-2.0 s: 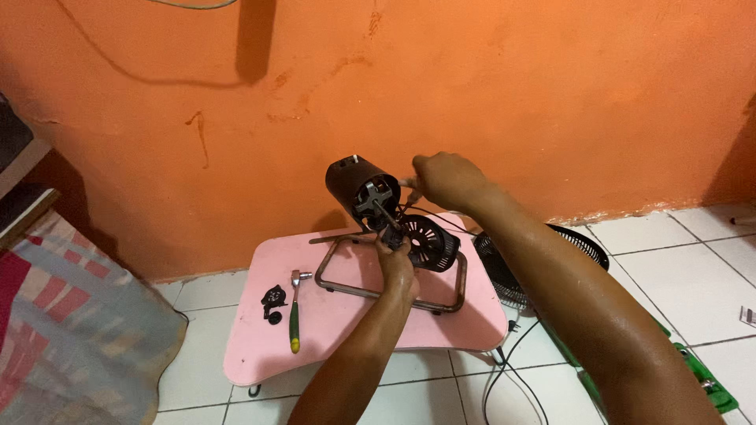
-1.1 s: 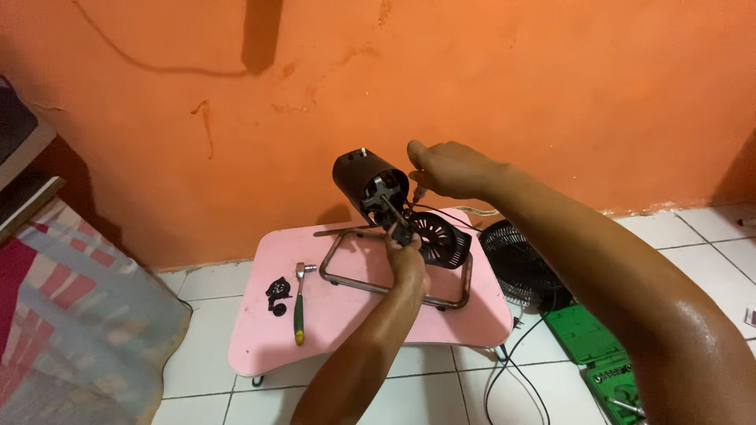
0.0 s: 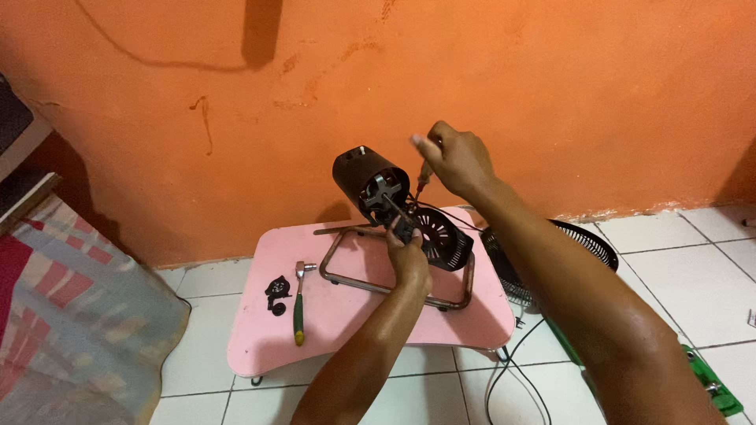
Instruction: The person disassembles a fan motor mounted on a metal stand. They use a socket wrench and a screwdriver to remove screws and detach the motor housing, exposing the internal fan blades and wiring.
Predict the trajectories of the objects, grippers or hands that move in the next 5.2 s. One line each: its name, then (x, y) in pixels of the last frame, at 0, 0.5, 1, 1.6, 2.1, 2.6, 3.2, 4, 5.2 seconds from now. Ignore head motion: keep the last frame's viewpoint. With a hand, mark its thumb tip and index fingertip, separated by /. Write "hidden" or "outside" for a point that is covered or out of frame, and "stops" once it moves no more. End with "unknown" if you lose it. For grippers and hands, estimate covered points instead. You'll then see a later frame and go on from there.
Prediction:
red-handled screwdriver: (425, 174) (429, 180) (425, 177) (421, 179) (422, 177) (419, 180) (420, 186) (413, 184) (419, 189)
left hand: (418, 229)/(404, 214) (421, 229)/(407, 215) (416, 224)/(407, 213) (416, 226)/(409, 216) (417, 227)/(413, 218) (413, 233)/(407, 225) (417, 243)/(410, 230) (416, 240)/(407, 233) (407, 241)/(404, 230)
right hand: (415, 139)/(430, 152) (422, 165)/(440, 171) (420, 127)/(426, 148) (407, 137)/(422, 155) (419, 162)/(424, 162) (417, 179)/(431, 175) (411, 190)/(419, 175) (402, 166)/(416, 174) (414, 190)/(431, 185)

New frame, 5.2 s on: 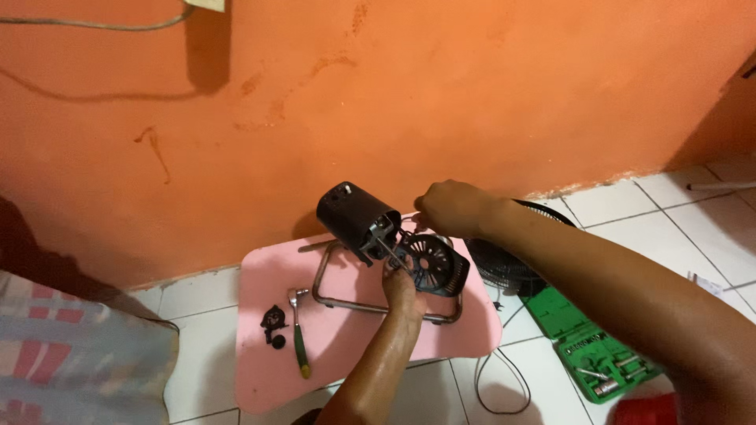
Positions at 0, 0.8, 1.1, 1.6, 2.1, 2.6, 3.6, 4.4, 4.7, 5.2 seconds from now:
black vented motor cover: (435, 264) (436, 265) (433, 268) (435, 270) (437, 265) (440, 275) (446, 271) (433, 296) (410, 307) (405, 292)
red-handled screwdriver: (422, 226) (421, 223) (421, 225) (418, 227) (418, 222) (419, 233) (441, 235) (454, 257) (436, 268) (438, 291)
left hand: (405, 259)/(401, 247) (406, 260)/(401, 250) (405, 260)/(401, 250) (405, 258)/(401, 247) (409, 258)/(402, 248) (414, 256)/(406, 248) (421, 255)/(410, 248) (409, 276)/(402, 266) (394, 279)/(389, 270) (384, 272)/(370, 263)
right hand: (418, 228)/(434, 218) (412, 231)/(416, 205) (414, 229)/(421, 209) (412, 231)/(417, 217) (416, 215)/(414, 203) (415, 223)/(427, 209) (437, 239)/(456, 238) (464, 257)/(469, 259) (444, 266)/(443, 262) (437, 286)/(442, 282)

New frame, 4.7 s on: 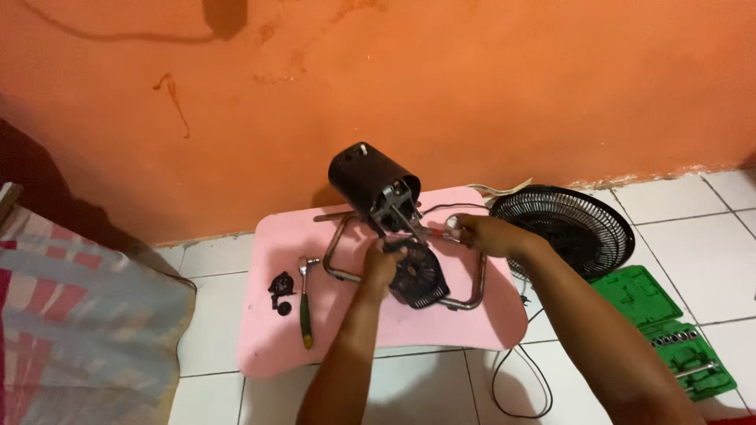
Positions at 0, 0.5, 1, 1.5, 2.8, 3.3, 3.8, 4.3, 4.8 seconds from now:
red-handled screwdriver: (445, 234) (446, 259) (456, 289) stops
left hand: (405, 250)/(401, 241) (396, 244)/(383, 234) (348, 215)/(349, 212) (357, 180)/(348, 181) (341, 159)/(338, 163) (352, 165)/(344, 164) (362, 167)/(333, 163) (332, 168)/(336, 164) (340, 160)/(329, 157)
right hand: (457, 237)/(457, 235) (448, 259)/(455, 256) (447, 219)/(447, 203) (427, 219)/(428, 211) (432, 210)/(433, 199) (427, 206)/(424, 180) (426, 202)/(420, 180) stops

